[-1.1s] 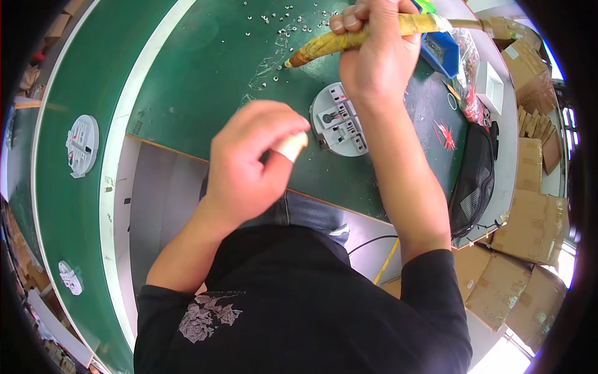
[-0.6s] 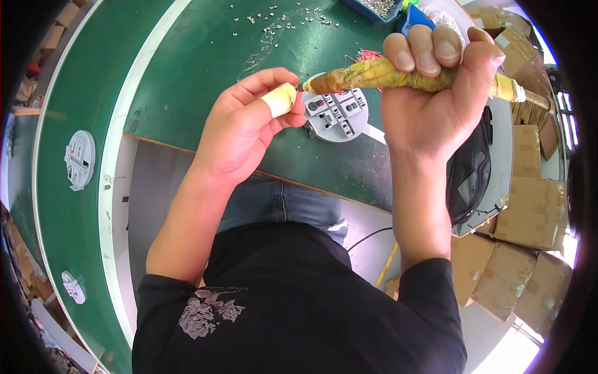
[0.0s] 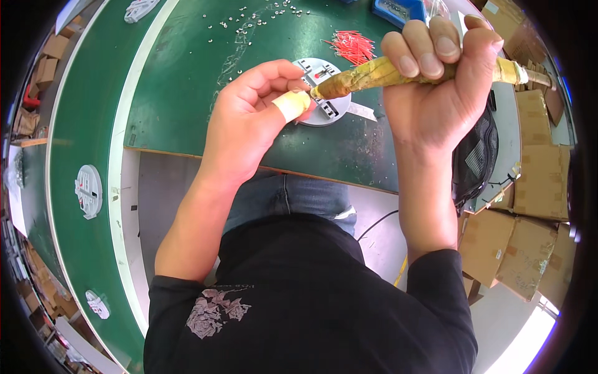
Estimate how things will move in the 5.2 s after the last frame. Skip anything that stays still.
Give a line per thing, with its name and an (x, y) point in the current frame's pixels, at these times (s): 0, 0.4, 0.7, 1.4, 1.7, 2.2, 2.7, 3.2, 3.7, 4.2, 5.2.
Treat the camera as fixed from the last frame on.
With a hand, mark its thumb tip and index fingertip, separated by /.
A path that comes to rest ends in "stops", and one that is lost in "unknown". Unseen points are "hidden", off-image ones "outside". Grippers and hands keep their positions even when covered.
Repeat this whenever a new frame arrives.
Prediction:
yellow tape-wrapped hand tool: (416, 71) (408, 67) (370, 54) (348, 38) (350, 21) (436, 63) (385, 31) (350, 17) (349, 32) (370, 21) (364, 27)
round grey plastic socket base: (320, 92) (320, 92) (299, 91) (324, 103) (326, 99) (326, 84) (307, 65) (289, 47) (289, 41) (310, 41) (305, 21)
left hand: (299, 95)/(303, 73) (310, 113)/(301, 56) (297, 120)/(286, 61) (326, 128)/(312, 62) (334, 125)/(321, 62) (346, 101)/(310, 26) (271, 19)/(312, 13) (270, 11)/(285, 1) (268, 6)/outside (307, 40)/outside (302, 7)/outside
right hand: (505, 50)/(476, 26) (470, 31)/(424, 12) (437, 4)/outside (311, 25)/(305, 25) outside/(324, 6) (433, 28)/(426, 30) (339, 19)/(339, 19) (304, 9)/(302, 4) (306, 26)/(301, 19) (322, 14)/(325, 11) (317, 12)/outside

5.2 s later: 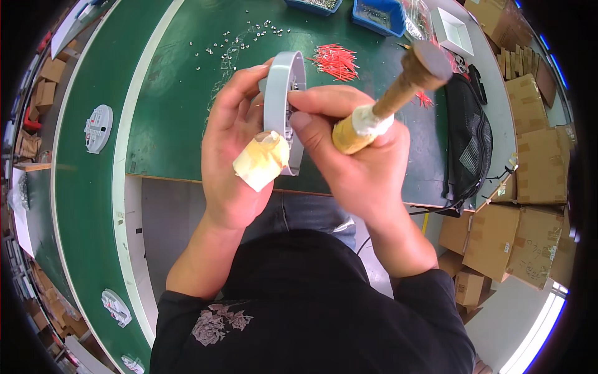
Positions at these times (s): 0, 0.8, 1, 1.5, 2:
yellow tape-wrapped hand tool: (353, 133) (325, 142) (311, 160) (374, 119) (333, 62)
round grey plastic socket base: (283, 110) (280, 158) (272, 180) (144, 197) (96, 285)
left hand: (280, 143)/(257, 64) (259, 159)/(270, 141) (254, 182)/(260, 165) (128, 205)/(123, 183) (127, 323)/(115, 324)
right hand: (297, 118)/(298, 99) (289, 166)/(292, 151) (277, 184)/(280, 172) (343, 130)/(347, 121) (325, 77)/(332, 68)

